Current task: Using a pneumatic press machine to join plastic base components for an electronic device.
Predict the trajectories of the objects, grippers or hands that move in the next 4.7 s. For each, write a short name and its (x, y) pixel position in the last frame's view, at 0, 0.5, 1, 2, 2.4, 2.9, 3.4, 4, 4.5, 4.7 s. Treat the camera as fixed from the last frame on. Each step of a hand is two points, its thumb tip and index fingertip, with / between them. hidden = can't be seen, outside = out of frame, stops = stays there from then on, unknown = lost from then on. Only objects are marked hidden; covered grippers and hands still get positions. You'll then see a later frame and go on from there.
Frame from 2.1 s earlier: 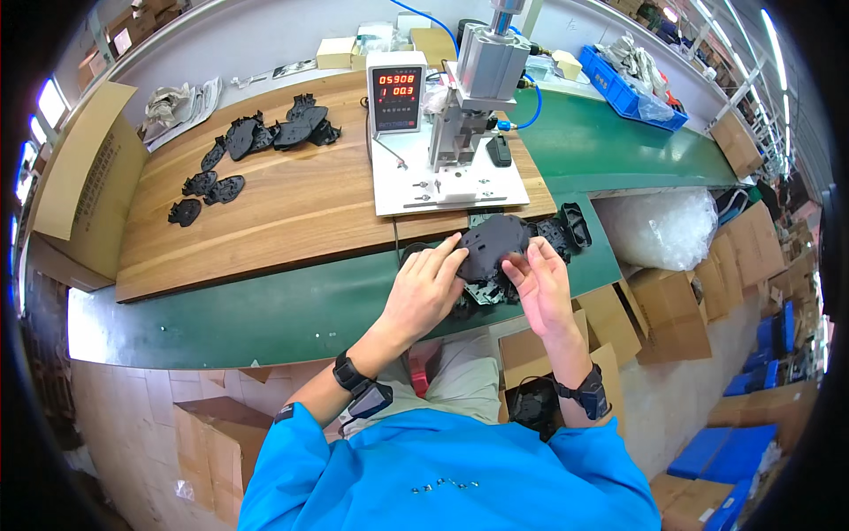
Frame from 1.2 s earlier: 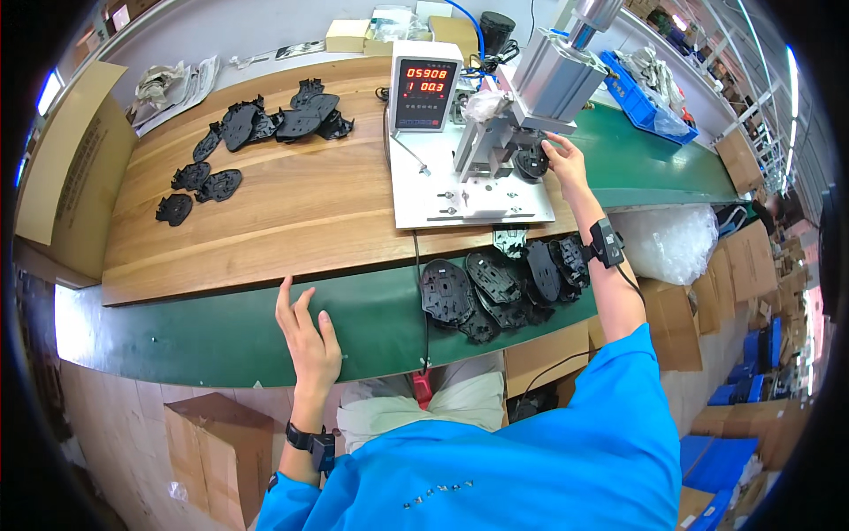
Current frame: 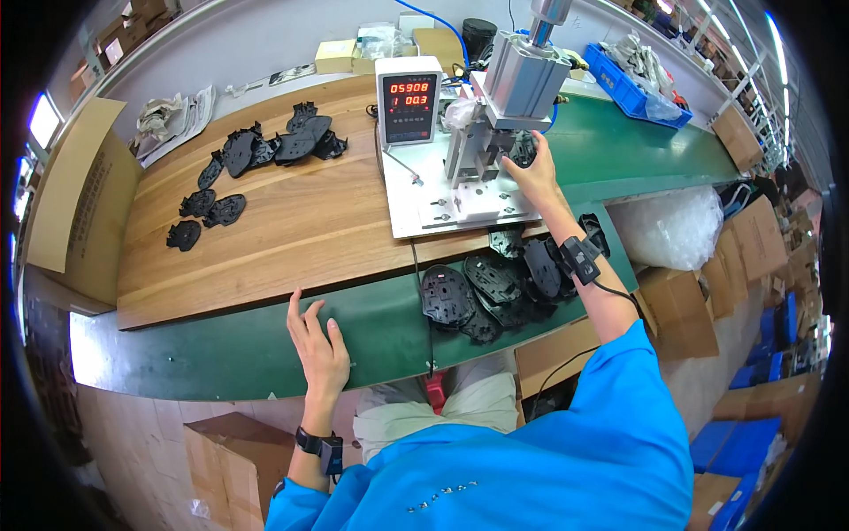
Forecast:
black oval plastic base plate: (523, 150) (516, 144) (520, 141) (573, 251) hidden hidden hidden hidden hidden hidden
bunch of black plastic base plates: (544, 268) (544, 268) (544, 268) (541, 277) (542, 281) (543, 289) (545, 293) (578, 295) (636, 353) (600, 389)
left hand: (330, 322)/(321, 303) (328, 322)/(319, 303) (323, 320)/(315, 301) (429, 350)/(429, 304) (459, 345)/(462, 294) (508, 346)/(526, 300) (506, 340)/(523, 299) (504, 331)/(514, 303) stops
right hand: (502, 159)/(535, 130) (500, 158)/(536, 127) (502, 153)/(534, 130) (490, 297)/(493, 262) (531, 307)/(542, 251) (552, 325)/(558, 290) (549, 329)/(542, 297) (574, 320)/(588, 288) (637, 369)/(640, 348) (594, 398)/(599, 393)

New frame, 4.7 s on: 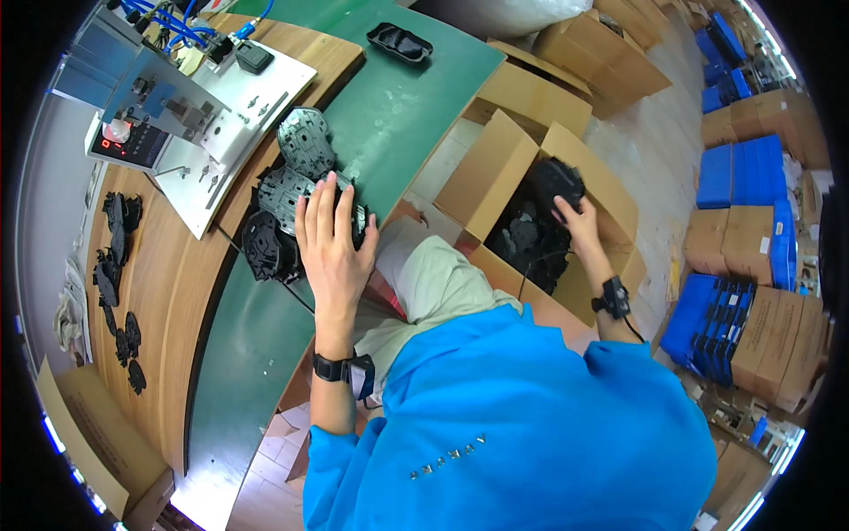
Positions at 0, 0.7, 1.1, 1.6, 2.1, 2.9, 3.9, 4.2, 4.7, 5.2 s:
bunch of black plastic base plates: (297, 167) (297, 167) (304, 180) (362, 175) (382, 171) (444, 92) hidden hidden hidden hidden
bunch of black plastic base plates: (269, 247) (269, 247) (275, 240) (309, 235) (322, 222) hidden (318, 224) (318, 224) (339, 238) (319, 236)
left hand: (367, 219)/(352, 186) (382, 241)/(351, 202) (351, 269)/(284, 227) (351, 269)/(326, 236) (371, 259)/(338, 219) unknown
right hand: (557, 199)/(561, 188) (508, 180)/(509, 164) (374, 248)/(294, 203) (408, 226)/(356, 208) (417, 197)/(372, 187) (477, 96)/(475, 70) (508, 198)/(517, 182) (362, 282)/(316, 223) (366, 269)/(321, 258) (351, 248)/(314, 215)

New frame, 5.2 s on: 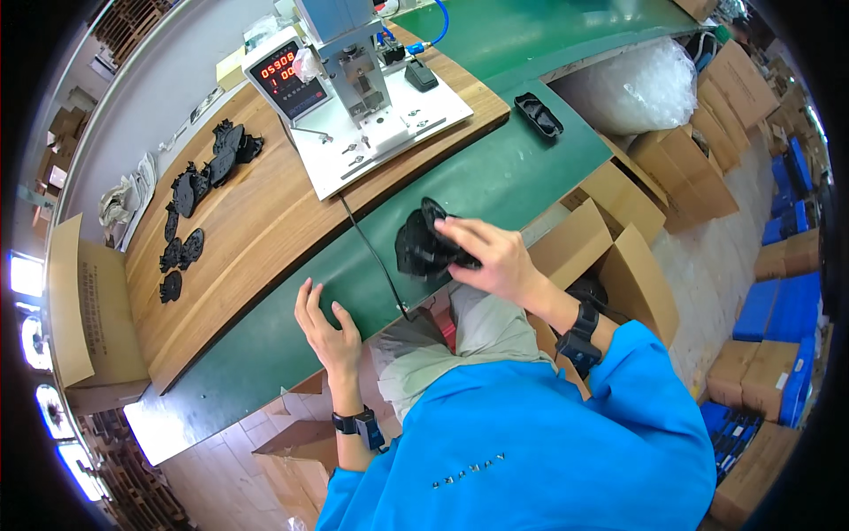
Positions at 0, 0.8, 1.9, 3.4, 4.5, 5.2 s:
bunch of black plastic base plates: (431, 243) (557, 220) hidden hidden hidden hidden
black ribbed plastic base plate: (192, 247) (192, 247) (192, 247) (213, 245) (259, 306) (259, 306)
black ribbed plastic base plate: (170, 287) (170, 287) (170, 287) (176, 254) (228, 279) (228, 279)
black ribbed plastic base plate: (171, 255) (171, 255) (171, 255) (184, 225) hidden hidden
cluster of black plastic base plates: (204, 177) (204, 177) (204, 177) (204, 177) (228, 175) (244, 166)
left hand: (332, 306)/(318, 286) (324, 313)/(311, 295) (345, 300)/(334, 281) (206, 208)/(188, 209) (203, 176)/(192, 174) (243, 137)/(232, 126)
right hand: (453, 263)/(440, 223) (583, 213)/(575, 201) (592, 282)/(593, 277) (461, 230)/(451, 227) (462, 248)/(452, 243) (448, 243)/(441, 238)

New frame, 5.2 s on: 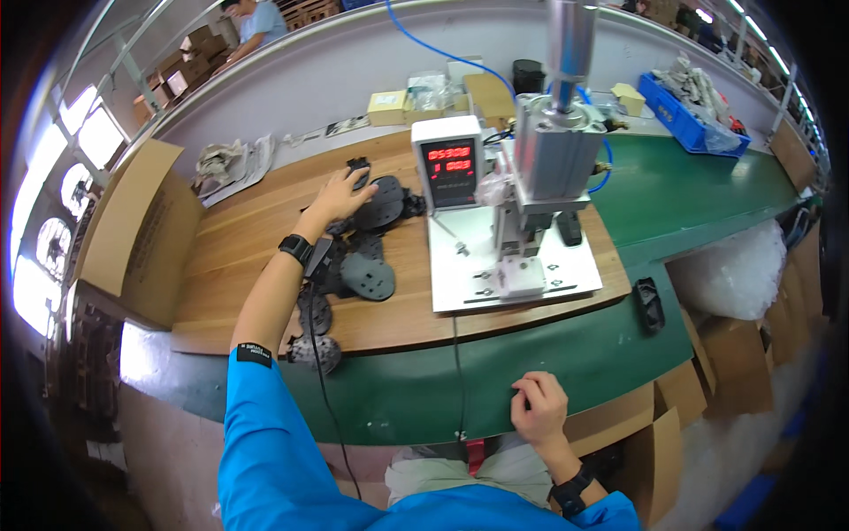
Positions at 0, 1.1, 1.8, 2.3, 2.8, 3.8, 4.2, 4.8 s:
black oval plastic base plate: hidden (345, 197) (435, 375) (550, 302) (531, 282) (523, 262) (515, 259) (522, 268)
black oval plastic base plate: hidden (345, 188) (410, 378) (435, 354) (419, 344) (408, 325) (418, 320) (409, 313)
cluster of black plastic base plates: (365, 219) (352, 240) stops
left hand: (375, 190)/(367, 169) (338, 179)/(329, 171) (380, 351)/(398, 343) (408, 322)/(411, 314) (404, 323)/(404, 317) (405, 312)/(403, 294) (416, 334)/(425, 307) (401, 328)/(406, 302)
right hand: (522, 391)/(520, 386) (521, 383)/(519, 380) (455, 381)/(459, 363) (551, 321)/(562, 317) (543, 311)/(532, 290) (533, 279)/(523, 263) (525, 277)/(515, 263) (529, 288)/(521, 272)

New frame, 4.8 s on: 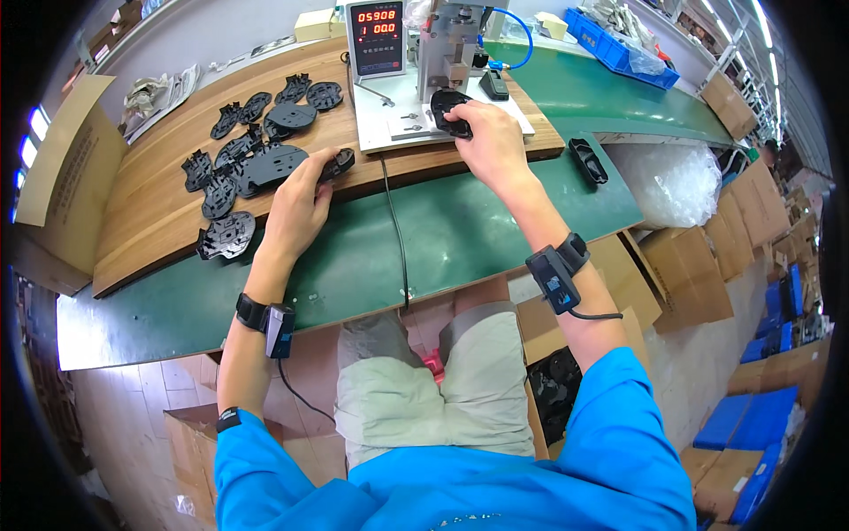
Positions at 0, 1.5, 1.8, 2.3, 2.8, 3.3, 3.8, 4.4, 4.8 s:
black oval plastic base plate: (452, 113) (450, 113) (464, 107) (567, 360) (547, 387) hidden hidden hidden hidden
black oval plastic base plate: (334, 165) (337, 159) (365, 158) (451, 111) stops
black oval plastic base plate: (273, 165) (273, 165) (273, 165) (273, 165) (273, 165) (273, 165) (273, 165) (277, 161) (341, 93)
left hand: (326, 186)/(332, 149) (328, 180)/(334, 146) (345, 184)/(366, 144) (437, 131)/(454, 110) (446, 129)/(461, 109) (437, 129)/(453, 107) (442, 135)/(453, 99) (276, 174)/(245, 157) (326, 120)/(317, 96)
right hand: (462, 133)/(451, 117) (461, 130)/(452, 118) (476, 129)/(468, 114) (566, 370)/(568, 356) (546, 392)/(550, 380) (555, 340)/(552, 328) (466, 136)/(462, 114) (468, 140)/(463, 122) (469, 141)/(461, 122)

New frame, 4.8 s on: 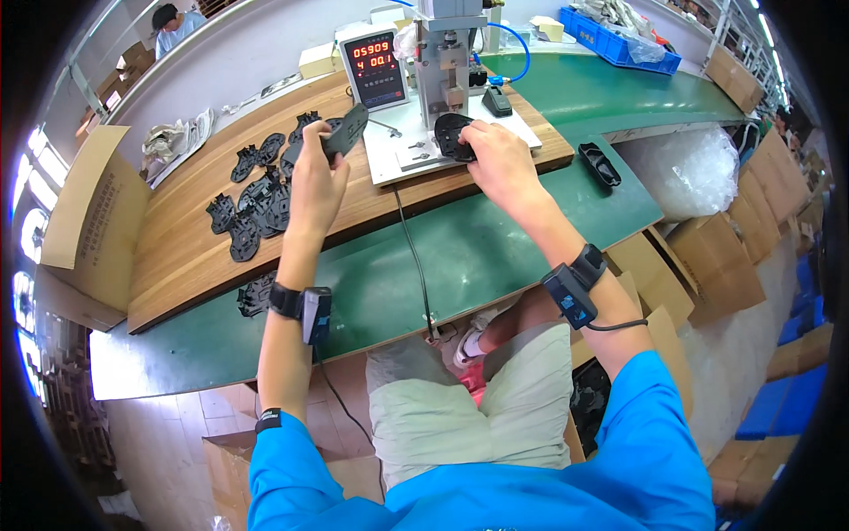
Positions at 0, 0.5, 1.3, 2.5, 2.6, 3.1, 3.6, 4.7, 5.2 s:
black oval plastic base plate: (455, 137) (456, 135) (584, 322) hidden hidden hidden hidden hidden hidden
black oval plastic base plate: (344, 133) (381, 150) (458, 126) (459, 134) (456, 141) (451, 134) (452, 137) (612, 377) hidden
black ribbed plastic base plate: (257, 295) (257, 295) (257, 295) (257, 295) (257, 295) (271, 289) (305, 330) (466, 127) (465, 132)
left hand: (336, 158)/(324, 135) (371, 170)/(361, 143) (454, 157)/(474, 140) (459, 167)/(461, 117) (463, 169)/(465, 119) (275, 299)/(266, 272) (309, 374)/(309, 341) (447, 160)/(466, 131) (449, 163)/(459, 132)
right hand: (477, 160)/(466, 143) (478, 158)/(467, 140) (592, 337)/(595, 324) (472, 162)/(464, 136) (472, 152)/(465, 135) (475, 153)/(464, 139) (471, 150)/(459, 142) (612, 380)/(615, 366) (588, 340)/(596, 315)

